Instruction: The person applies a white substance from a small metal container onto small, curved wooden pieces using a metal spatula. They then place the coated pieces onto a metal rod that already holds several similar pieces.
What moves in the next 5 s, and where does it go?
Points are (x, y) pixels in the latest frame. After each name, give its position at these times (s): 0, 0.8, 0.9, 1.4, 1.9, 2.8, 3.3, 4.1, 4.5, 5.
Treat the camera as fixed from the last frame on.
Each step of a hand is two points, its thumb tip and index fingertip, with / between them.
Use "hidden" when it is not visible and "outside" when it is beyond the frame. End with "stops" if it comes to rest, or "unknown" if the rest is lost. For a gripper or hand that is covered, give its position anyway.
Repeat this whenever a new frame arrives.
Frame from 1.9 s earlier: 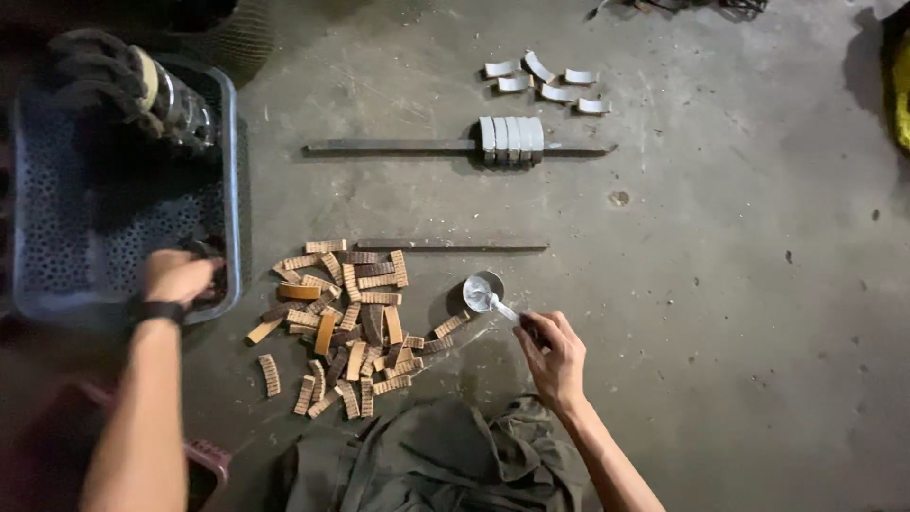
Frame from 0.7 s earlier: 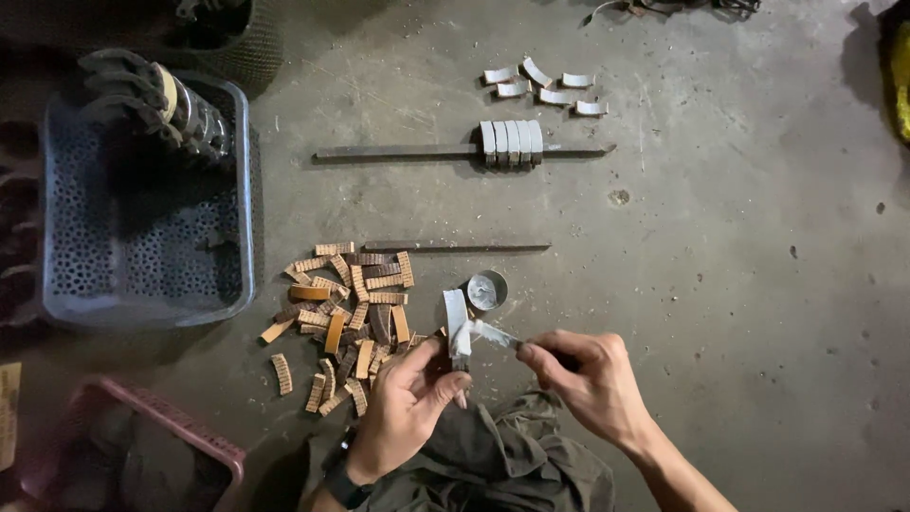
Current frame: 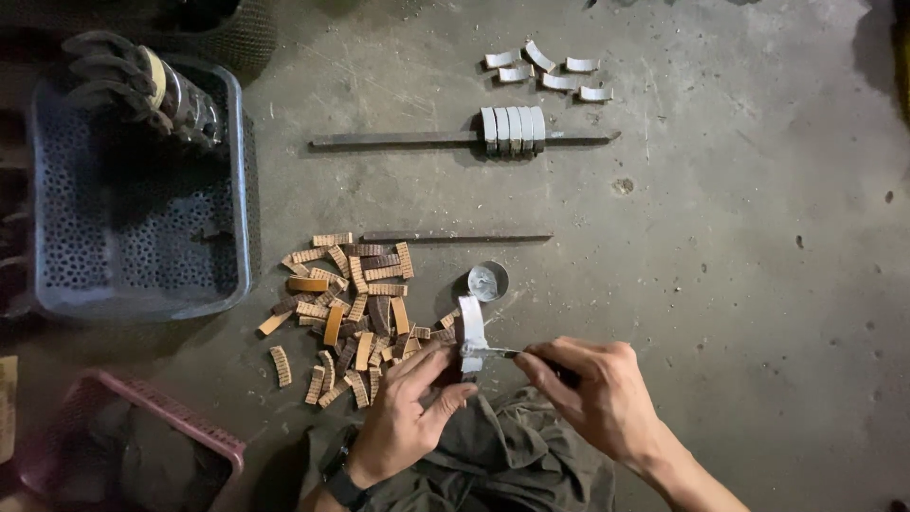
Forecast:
metal spatula: (502, 353) (534, 328) (596, 302) (542, 322) (524, 321) (504, 315) (474, 368) (492, 376) (500, 360) (520, 356)
curved white-coated shoe piece: (472, 336) (488, 354) (478, 317) (463, 136) stops
curved white-coated shoe piece: hidden hidden hidden hidden hidden (270, 287) (449, 343) (449, 353) (462, 365) (484, 389)
left hand: (471, 386)/(467, 350) (475, 396)/(475, 374) (467, 357)/(473, 345) (460, 158)/(454, 147) (392, 238)/(391, 229) (305, 325)/(304, 305) (462, 395)/(455, 365) (465, 400)/(450, 375) (461, 408)/(461, 382) (469, 429)/(460, 398)
right hand: (527, 364)/(525, 357) (561, 334)/(551, 344) (604, 315)/(585, 319) (551, 335)/(539, 338) (536, 333)/(528, 332) (518, 333)/(524, 312) (499, 376)/(496, 382) (518, 389)/(519, 379) (525, 371)/(522, 367) (538, 363)/(539, 382)

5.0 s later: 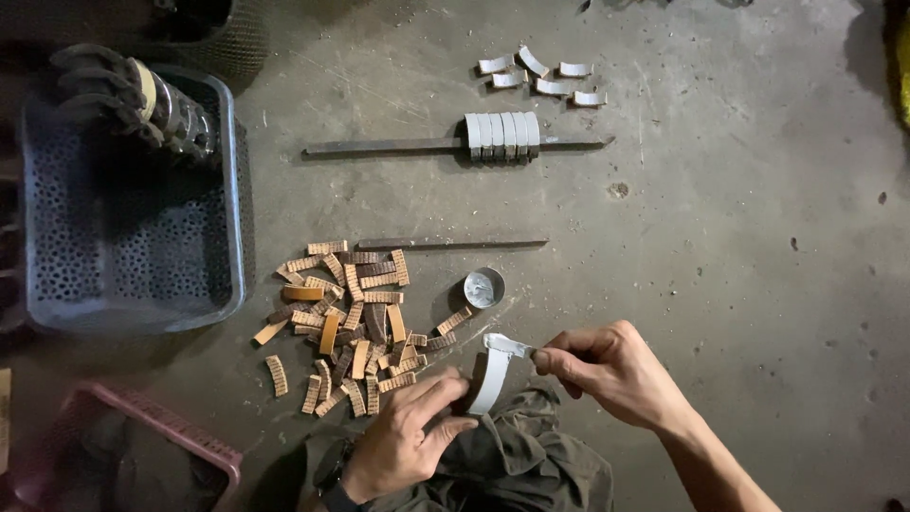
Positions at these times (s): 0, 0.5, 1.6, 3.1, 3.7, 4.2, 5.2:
metal spatula: (523, 350) (580, 260) (604, 135) (466, 311) stops
curved white-coated shoe piece: (491, 378) (433, 193) (495, 134) stops
left hand: (474, 421)/(464, 391) (430, 229)/(433, 229) (475, 153)/(466, 135) (313, 323)/(309, 301) (296, 332)/(292, 322) (280, 352)/(274, 328) (301, 339)/(296, 323)
right hand: (541, 356)/(542, 375) (585, 278)/(570, 281) (603, 149)/(599, 151) (477, 330)/(470, 329) (471, 335)/(464, 333) (469, 334)/(462, 330) (475, 330)/(467, 327)

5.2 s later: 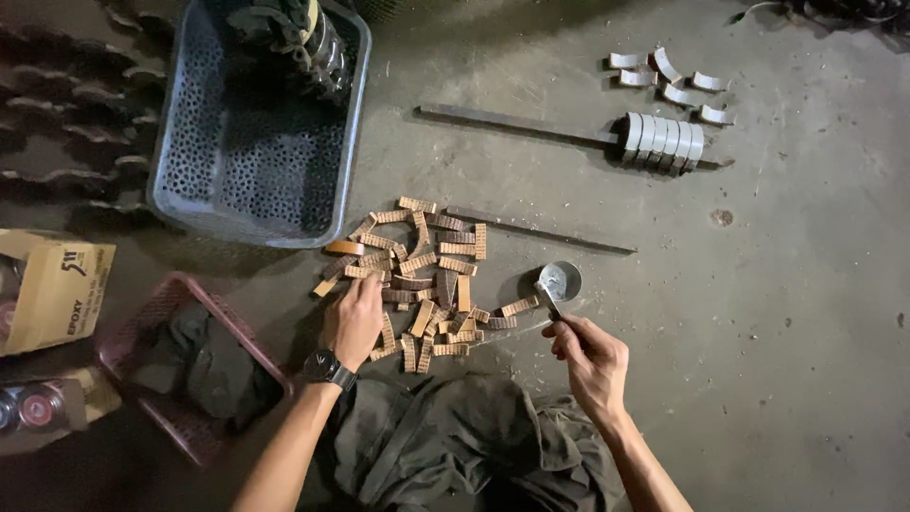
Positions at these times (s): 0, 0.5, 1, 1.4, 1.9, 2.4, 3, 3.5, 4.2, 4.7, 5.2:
metal spatula: (552, 306) (553, 302) (559, 298) (559, 299) (559, 298) (564, 296) (563, 300) (568, 296) (572, 309) (575, 304) (567, 313)
left hand: (379, 290)/(378, 274) (403, 289)/(404, 276) (387, 290)/(390, 276) (394, 309)/(394, 303) (321, 305)/(318, 297) (412, 320)/(410, 310) (372, 275)/(356, 275) (426, 286)/(422, 276) (459, 328)/(476, 311) (419, 277)/(420, 264) (214, 116)/(210, 112)
right hand: (562, 326)/(553, 322) (562, 324)/(554, 322) (568, 320)/(558, 315) (569, 321)/(560, 316) (570, 321)/(559, 318) (573, 320)/(567, 314) (574, 324)/(568, 317) (580, 321)/(572, 315) (582, 328)/(576, 320) (587, 329)/(579, 324) (571, 330)/(577, 318)

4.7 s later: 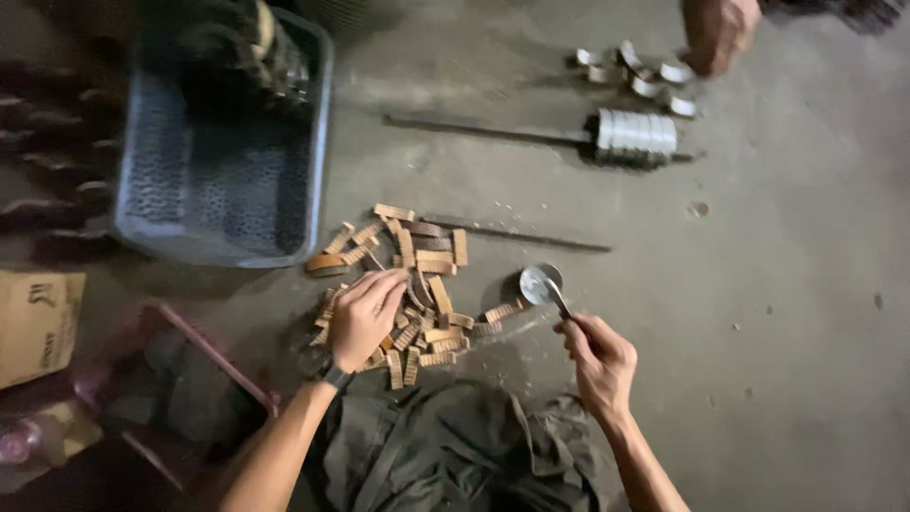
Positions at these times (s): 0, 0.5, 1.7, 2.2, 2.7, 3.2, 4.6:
metal spatula: (557, 300) (552, 310) (593, 334) (562, 343) (563, 376) (570, 364) (580, 318)
curved white-coated shoe piece: hidden hidden (539, 305) (550, 329) (554, 334) (564, 355) (556, 121)
left hand: (401, 283)/(401, 271) (184, 134)/(180, 130) (517, 355)/(521, 341) (528, 382)/(526, 355) (530, 386)/(521, 360) (529, 402)/(527, 376) (546, 153)/(539, 144)
right hand: (571, 325)/(563, 320) (557, 326)/(561, 314) (620, 353)/(605, 358) (585, 362)/(577, 369) (590, 395)/(596, 389) (601, 385)/(598, 379) (587, 333)/(574, 338)

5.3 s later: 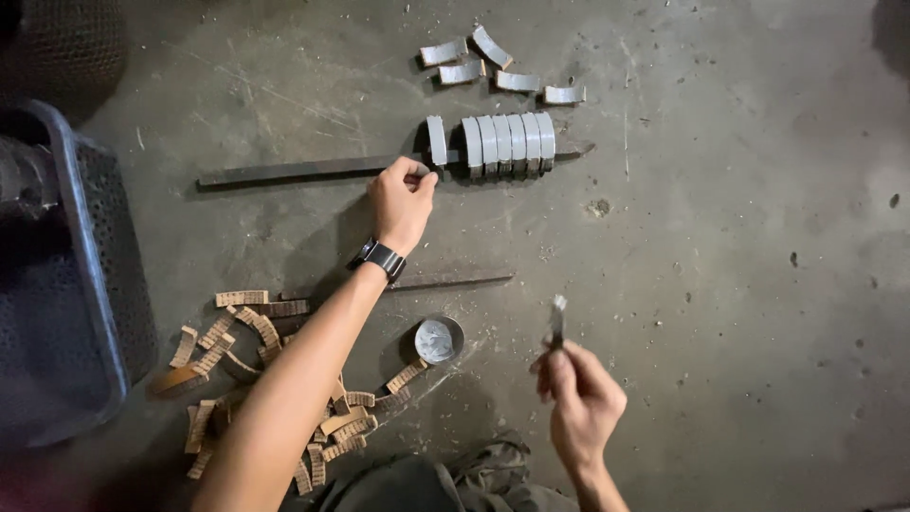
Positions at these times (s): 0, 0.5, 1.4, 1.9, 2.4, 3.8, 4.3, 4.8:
metal spatula: (557, 326) (564, 269) (574, 262) (564, 269) (539, 307) (464, 387) stops
left hand: (433, 174)/(425, 176) (407, 289)/(406, 288) (435, 457)/(436, 452) (441, 462)/(441, 457) (416, 463)/(411, 456) (223, 360)/(211, 338) (232, 371)/(231, 351) (250, 359)/(242, 342)
right hand: (555, 356)/(547, 342) (567, 305)/(557, 291) (575, 292)/(565, 284) (564, 304)/(553, 294) (546, 339)/(536, 324) (481, 416)/(471, 405) stops

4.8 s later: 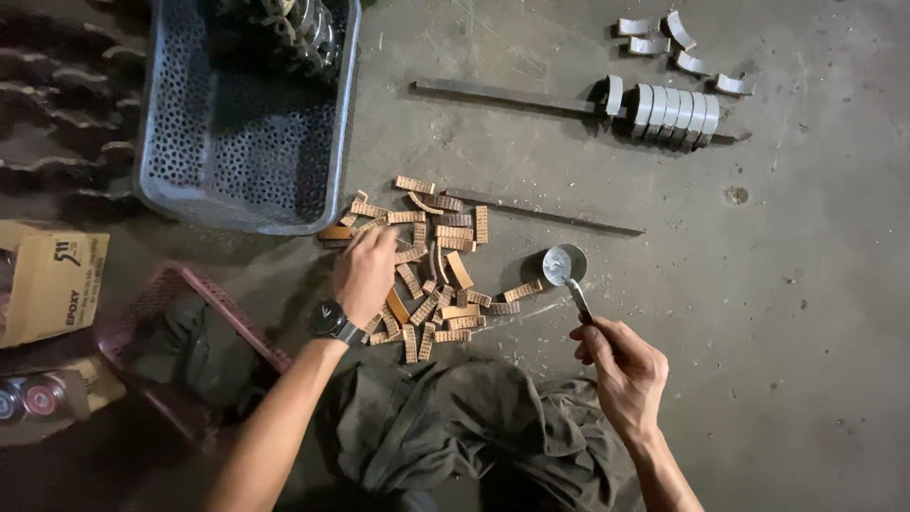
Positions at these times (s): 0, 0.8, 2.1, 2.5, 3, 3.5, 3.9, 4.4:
metal spatula: (580, 303) (575, 304) (568, 302) (567, 305) (588, 307) (602, 305) (603, 311) (574, 312)
curved ribbed wooden piece: hidden hidden hidden (372, 279) (453, 304) (477, 297) (533, 289) (546, 301)
left hand: (396, 248)/(394, 232) (345, 302)/(336, 283) (353, 254)/(356, 242) (364, 274)/(359, 254) (449, 312)/(464, 290) (481, 313)/(492, 294) (519, 321)/(506, 299) (530, 335)/(504, 329)
right hand: (590, 331)/(581, 322) (588, 331)/(580, 323) (583, 332)/(574, 325) (579, 333)/(570, 328) (601, 328)/(609, 308) (608, 329)/(618, 309) (620, 341)/(598, 342) (596, 335)/(584, 346)

